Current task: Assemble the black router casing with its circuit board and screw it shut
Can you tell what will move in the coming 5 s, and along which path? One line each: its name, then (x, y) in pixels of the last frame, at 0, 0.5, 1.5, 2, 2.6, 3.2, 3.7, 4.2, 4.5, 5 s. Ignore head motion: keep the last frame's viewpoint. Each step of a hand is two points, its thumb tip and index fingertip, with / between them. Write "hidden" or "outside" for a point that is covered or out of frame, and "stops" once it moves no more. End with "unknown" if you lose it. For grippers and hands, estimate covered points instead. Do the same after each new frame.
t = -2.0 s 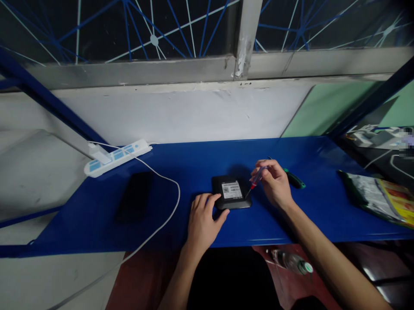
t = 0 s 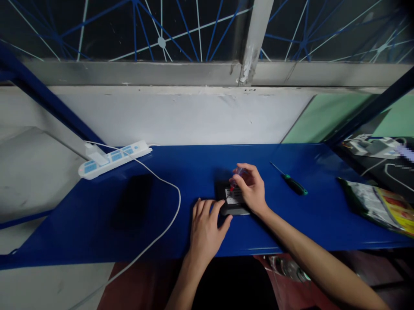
small screwdriver with clear purple and red handle: (233, 185) (233, 187) (238, 188) (238, 187) (238, 188) (237, 189) (235, 188) (253, 181) (258, 175) (261, 186)
right hand: (234, 176)/(237, 166) (242, 175)/(242, 169) (241, 176)/(241, 172) (246, 175)/(242, 170) (245, 176)/(242, 171) (244, 177)/(243, 174) (243, 175)/(243, 169) (256, 166)/(262, 156) (253, 171)/(254, 166) (257, 176)/(258, 169)

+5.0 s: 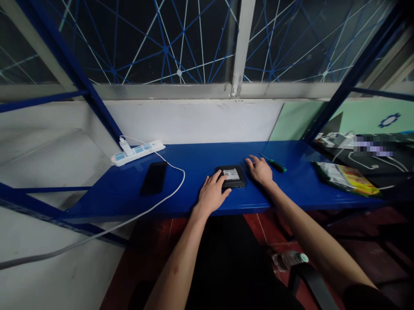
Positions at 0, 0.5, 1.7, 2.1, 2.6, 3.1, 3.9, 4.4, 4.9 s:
small screwdriver with clear purple and red handle: (250, 163) (253, 172) stops
green and black screwdriver: (276, 165) (276, 164) (277, 173) (277, 172) (274, 173) (273, 172) (265, 170) (278, 182) (279, 195)
black router cover with white label and inner metal plate: (231, 177) (230, 184) stops
left hand: (229, 189)/(228, 176) (225, 197)/(226, 184) (226, 192)/(223, 181) (227, 193)/(224, 182) (227, 193)/(222, 181) stops
right hand: (248, 159)/(250, 156) (273, 168)/(280, 162) (279, 168)/(277, 166) (280, 166)/(279, 165) (277, 170)/(279, 158) (277, 170)/(278, 158) (268, 171)/(264, 156) (285, 184)/(286, 173) (284, 202)/(280, 191)

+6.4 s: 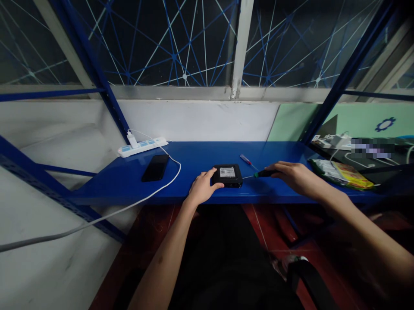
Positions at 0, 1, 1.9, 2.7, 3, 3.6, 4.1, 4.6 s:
green and black screwdriver: (267, 172) (265, 164) stops
black router cover with white label and inner metal plate: (228, 175) (227, 175) (226, 175) (222, 174) (225, 174) (239, 172) (235, 169) (239, 169)
black router casing half with green circuit board: hidden hidden hidden hidden (211, 179) (216, 177) (214, 176) (205, 172)
left hand: (222, 184)/(215, 169) (222, 184)/(215, 169) (221, 185)/(214, 168) (224, 187)/(207, 161) (224, 187)/(207, 161) (218, 187)/(209, 172) (214, 185)/(207, 171) (209, 181)/(199, 162)
right hand: (272, 174)/(264, 172) (263, 164)/(267, 160) (234, 186)/(228, 161) (228, 187)/(227, 161) (232, 187)/(232, 160) (245, 184)/(249, 160) (240, 182)/(246, 157) (244, 179)/(252, 155)

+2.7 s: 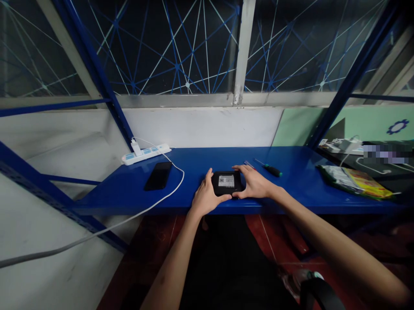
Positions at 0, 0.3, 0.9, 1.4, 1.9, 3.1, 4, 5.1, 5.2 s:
black router cover with white label and inner metal plate: (227, 182) (230, 182) (245, 180) (240, 177) (244, 176) (247, 172) (241, 159) (238, 163) (238, 163)
black router casing half with green circuit board: hidden (216, 187) (220, 186) (218, 185) (208, 181) stops
left hand: (229, 196)/(211, 169) (229, 196)/(211, 169) (222, 195)/(213, 180) (219, 194)/(212, 178) (214, 190)/(203, 170) (246, 189)/(254, 162) (242, 166)/(239, 146) (229, 168)/(229, 158) (229, 170)/(229, 156)
right hand: (234, 196)/(231, 168) (238, 196)/(237, 168) (251, 193)/(255, 167) (245, 190)/(252, 164) (250, 187)/(258, 162) (250, 194)/(259, 155) (238, 177)/(242, 149) (236, 175)/(247, 150) (237, 175)/(247, 150)

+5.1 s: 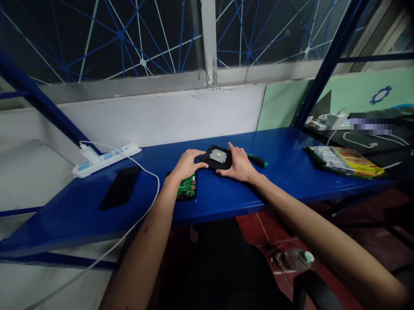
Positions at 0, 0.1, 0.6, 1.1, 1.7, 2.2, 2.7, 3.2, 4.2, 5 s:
small screwdriver with clear purple and red handle: hidden hidden hidden (229, 158) (249, 148) (243, 156) (242, 157) (236, 162) stops
black router cover with white label and inner metal plate: (218, 158) (218, 158) (214, 170) (221, 187) (227, 188) stops
left hand: (208, 165)/(208, 153) (208, 167)/(207, 150) (210, 185)/(207, 154) (217, 207)/(215, 172) (226, 209)/(219, 174) stops
right hand: (216, 172)/(228, 141) (217, 172)/(226, 140) (220, 186)/(218, 150) (230, 161)/(232, 159) (247, 154)/(255, 134) (239, 156)/(250, 136) (237, 158)/(244, 139) (232, 149)/(236, 143) (235, 145)/(232, 142) (240, 145)/(234, 141)

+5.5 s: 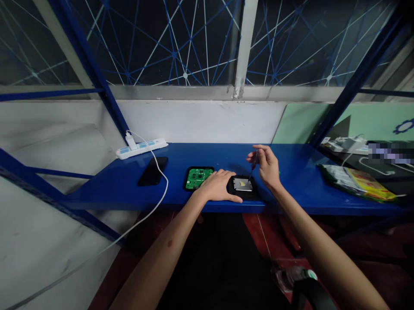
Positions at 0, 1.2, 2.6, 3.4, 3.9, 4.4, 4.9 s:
left hand: (243, 203)/(237, 175) (244, 203)/(237, 175) (244, 204)/(237, 175) (243, 203)/(237, 175) (244, 203)/(237, 175) (243, 203)/(238, 175) (240, 177)/(235, 168)
right hand: (259, 148)/(253, 148) (260, 149)/(251, 150) (251, 155)/(251, 151) (260, 153)/(257, 151) (261, 153)/(256, 148) (259, 154)/(257, 147) (258, 149)/(260, 145)

